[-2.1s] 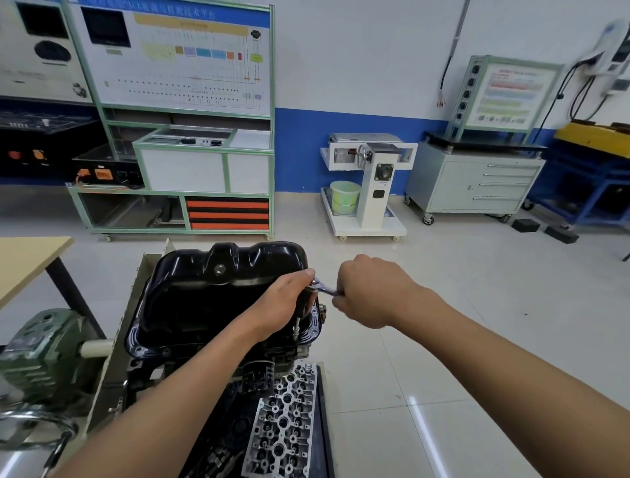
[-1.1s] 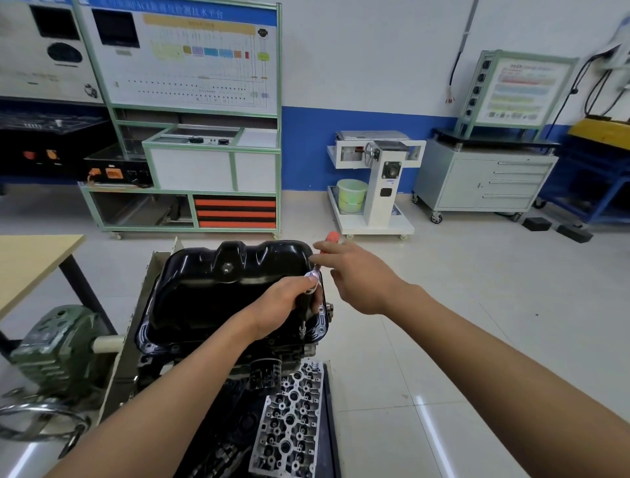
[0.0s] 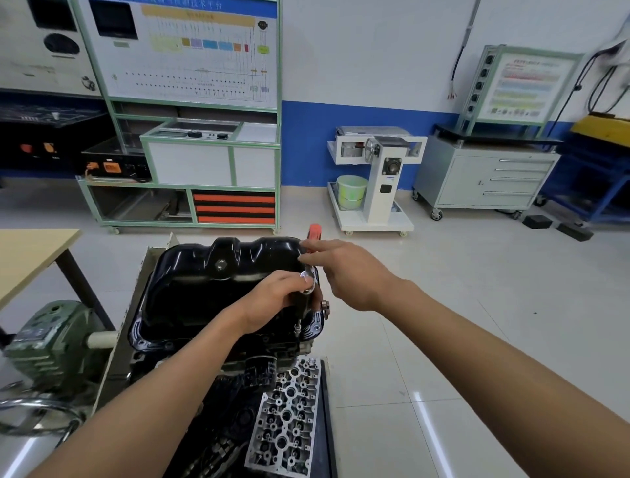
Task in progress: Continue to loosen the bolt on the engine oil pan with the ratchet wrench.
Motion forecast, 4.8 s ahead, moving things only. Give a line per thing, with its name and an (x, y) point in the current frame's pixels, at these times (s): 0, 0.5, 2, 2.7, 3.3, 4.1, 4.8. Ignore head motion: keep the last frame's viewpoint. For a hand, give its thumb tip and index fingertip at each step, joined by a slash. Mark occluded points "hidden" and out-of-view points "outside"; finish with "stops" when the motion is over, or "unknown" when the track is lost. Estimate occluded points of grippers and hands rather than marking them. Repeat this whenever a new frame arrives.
red-handled ratchet wrench with socket extension: (308, 279) (317, 294) (318, 282) (319, 293) (302, 279) (306, 290) (296, 281)
left hand: (314, 278)/(320, 301) (320, 272)/(315, 289) (316, 278)/(326, 282) (322, 274)/(323, 295) (308, 280)/(315, 301) (310, 263)/(308, 289) (306, 283)/(309, 298)
right hand: (335, 271)/(297, 258) (313, 297)/(340, 292) (328, 277)/(327, 276) (311, 295)/(338, 296) (322, 273)/(295, 259) (292, 295)/(316, 312) (305, 272)/(290, 269)

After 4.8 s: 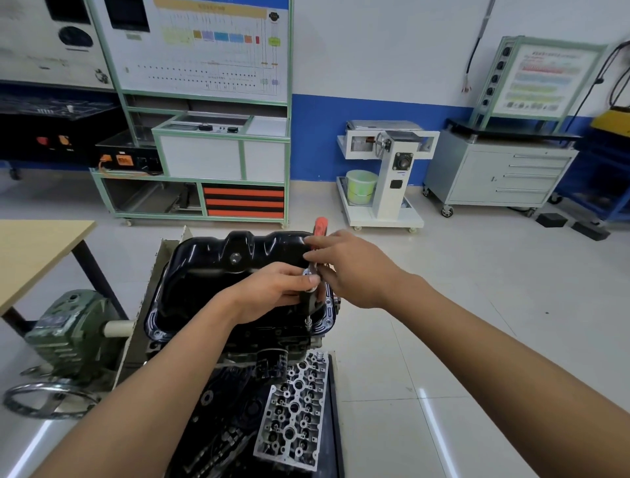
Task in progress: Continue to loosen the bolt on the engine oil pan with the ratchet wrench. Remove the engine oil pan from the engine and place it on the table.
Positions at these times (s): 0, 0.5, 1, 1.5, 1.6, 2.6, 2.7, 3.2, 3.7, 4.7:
red-handled ratchet wrench with socket extension: (311, 276) (314, 287) (327, 275) (324, 268) (325, 268) (333, 289) (342, 285) (355, 286) (330, 273) (263, 289)
small steel bolt: hidden hidden hidden hidden hidden hidden hidden (308, 330) (276, 321) (238, 318)
left hand: (322, 278)/(324, 293) (328, 259)/(310, 287) (315, 305)/(330, 293) (326, 295)/(305, 296) (328, 299)/(308, 290) (309, 324)/(304, 312) (310, 321)/(306, 312) (314, 325)/(311, 331) (283, 323)/(281, 326) (244, 316)/(238, 322)
right hand: (321, 267)/(305, 263) (304, 289)/(328, 292) (342, 268)/(317, 270) (311, 277)/(339, 275) (319, 276)/(340, 273) (333, 277)/(351, 283) (340, 271)/(359, 278) (357, 274)/(373, 282) (329, 258)/(352, 271) (262, 272)/(271, 278)

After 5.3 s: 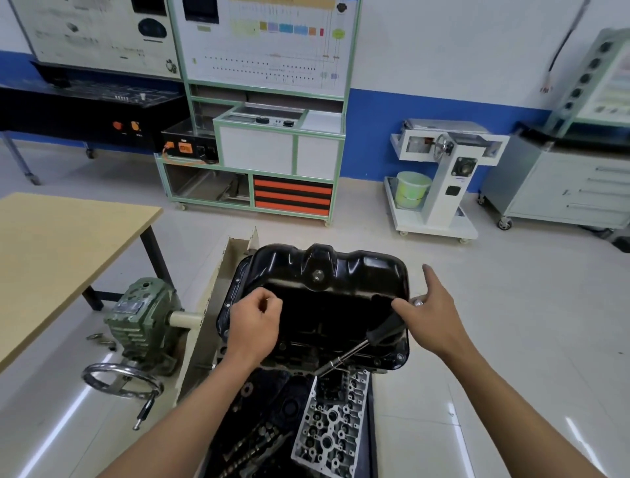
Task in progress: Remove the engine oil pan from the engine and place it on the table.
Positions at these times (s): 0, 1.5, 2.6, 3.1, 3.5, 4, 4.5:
red-handled ratchet wrench with socket extension: (388, 327) (212, 293) (19, 301) (25, 317) outside outside outside
black engine oil pan: (317, 304) (110, 252) outside outside stops
left hand: (272, 301)/(280, 309) outside/(13, 286) outside outside outside outside outside
right hand: (397, 303)/(419, 263) (201, 264)/(188, 237) (14, 289)/outside (30, 301)/(23, 295) outside outside outside

